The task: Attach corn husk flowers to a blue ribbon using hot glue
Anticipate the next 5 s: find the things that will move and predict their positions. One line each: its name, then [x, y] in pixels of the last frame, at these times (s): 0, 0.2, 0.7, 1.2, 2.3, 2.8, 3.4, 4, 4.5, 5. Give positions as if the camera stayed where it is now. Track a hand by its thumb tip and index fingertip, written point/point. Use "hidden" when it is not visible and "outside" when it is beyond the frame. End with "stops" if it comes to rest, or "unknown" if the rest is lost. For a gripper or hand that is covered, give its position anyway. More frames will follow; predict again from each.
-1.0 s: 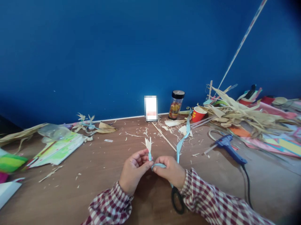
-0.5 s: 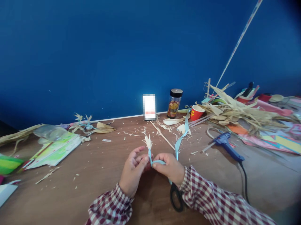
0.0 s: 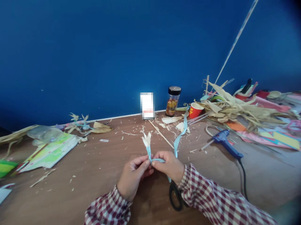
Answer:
corn husk flower sprig with blue-wrapped stem: [149, 149] [148, 150] [147, 152] [148, 150] [146, 150] [146, 151] [136, 148] [141, 151] [142, 154] [144, 152]
long light blue ribbon: [176, 146] [176, 145] [177, 145] [177, 145] [176, 146] [177, 145] [172, 145] [195, 146] [193, 150] [193, 150]
left hand: [151, 161]/[153, 156] [152, 162]/[152, 157] [153, 164]/[150, 157] [151, 161]/[150, 155] [150, 160]/[149, 158] [150, 160]/[149, 158] [139, 154]/[137, 153] [145, 158]/[143, 157] [140, 151]/[137, 151] [144, 156]/[144, 153]
right hand: [152, 162]/[154, 165] [153, 164]/[154, 165] [152, 167]/[152, 167] [152, 162]/[153, 164] [152, 163]/[152, 166] [152, 166]/[152, 167] [167, 152]/[168, 151] [150, 146]/[149, 146] [142, 153]/[144, 154] [143, 153]/[146, 154]

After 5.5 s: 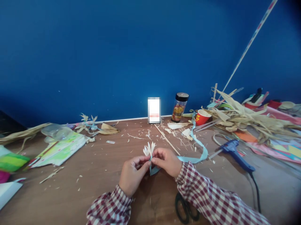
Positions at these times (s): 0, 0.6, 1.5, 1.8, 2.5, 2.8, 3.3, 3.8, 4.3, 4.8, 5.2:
left hand: [151, 162]/[151, 157] [151, 161]/[150, 158] [146, 156]/[144, 156] [149, 159]/[148, 158] [147, 158]/[141, 155] [148, 158]/[141, 155] [149, 159]/[142, 153] [148, 157]/[146, 156] [149, 159]/[150, 162] [148, 159]/[149, 162] [150, 160]/[149, 167]
right hand: [150, 160]/[152, 159] [151, 158]/[151, 158] [153, 152]/[154, 151] [154, 152]/[155, 152] [152, 159]/[148, 157] [150, 163]/[148, 164] [148, 164]/[149, 166] [148, 165]/[149, 165] [148, 167]/[150, 167] [150, 164]/[149, 165] [150, 166]/[150, 169]

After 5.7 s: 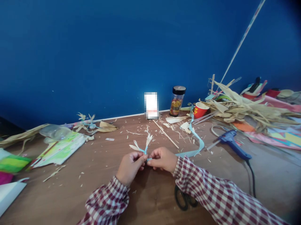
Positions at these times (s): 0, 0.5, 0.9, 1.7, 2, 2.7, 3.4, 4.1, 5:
right hand: [148, 163]/[149, 163] [148, 162]/[149, 163] [148, 160]/[149, 163] [151, 159]/[150, 162] [149, 161]/[150, 162] [150, 158]/[149, 160] [152, 159]/[152, 160] [153, 158]/[152, 158] [151, 161]/[150, 161]

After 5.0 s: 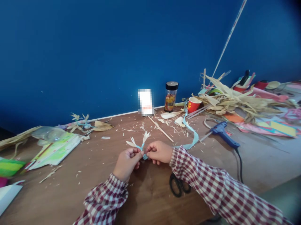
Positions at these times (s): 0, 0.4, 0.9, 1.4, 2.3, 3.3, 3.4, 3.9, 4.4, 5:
corn husk flower sprig with blue-wrapped stem: [142, 148] [141, 149] [141, 149] [142, 150] [145, 142] [140, 142] [140, 142] [140, 143] [141, 144] [138, 144]
left hand: [145, 151]/[142, 153] [145, 152]/[142, 155] [145, 152]/[142, 156] [146, 153]/[142, 156] [146, 151]/[146, 148] [145, 150]/[146, 152] [145, 150]/[146, 152] [145, 152]/[146, 156] [146, 152]/[147, 156] [144, 152]/[143, 157]

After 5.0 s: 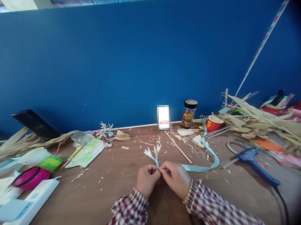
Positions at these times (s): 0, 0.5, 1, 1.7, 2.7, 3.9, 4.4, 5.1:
corn husk flower sprig with blue-wrapped stem: [156, 160] [157, 160] [161, 163] [160, 160] [164, 163] [158, 166] [161, 164] [163, 166]
long light blue ribbon: [208, 169] [214, 170] [213, 173] [212, 172] [211, 170] [211, 172] stops
left hand: [162, 169]/[161, 174] [164, 171]/[160, 173] [168, 174]/[163, 178] [166, 173]/[163, 177] [164, 168]/[161, 165] [161, 170]/[158, 167] [163, 169]/[158, 166] [167, 171]/[162, 170]
right hand: [163, 169]/[161, 173] [180, 170]/[178, 173] [173, 180]/[171, 178] [164, 179]/[167, 184] [167, 174]/[165, 174] [167, 178]/[165, 175] [166, 169]/[164, 166] [166, 169]/[166, 168]

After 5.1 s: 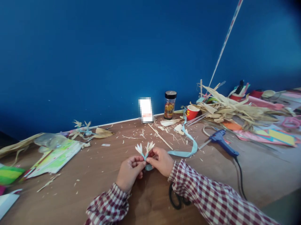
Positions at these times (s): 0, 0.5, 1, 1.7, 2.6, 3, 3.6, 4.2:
corn husk flower sprig with blue-wrapped stem: [145, 157] [148, 153] [148, 153] [150, 154] [153, 144] [154, 147] [154, 149] [154, 150]
long light blue ribbon: [189, 154] [189, 154] [189, 154] [194, 154] [196, 153] [196, 153] [193, 153] [192, 151]
left hand: [147, 161]/[144, 160] [145, 158]/[143, 155] [148, 166]/[150, 163] [144, 160]/[144, 158] [155, 152]/[151, 153] [158, 155]/[156, 153] [159, 156]/[155, 157] [159, 157]/[155, 157]
right hand: [147, 159]/[147, 158] [150, 155]/[150, 153] [151, 154]/[150, 153] [158, 157]/[155, 156] [159, 151]/[155, 154] [159, 155]/[158, 156] [159, 158]/[158, 158] [159, 161]/[159, 161]

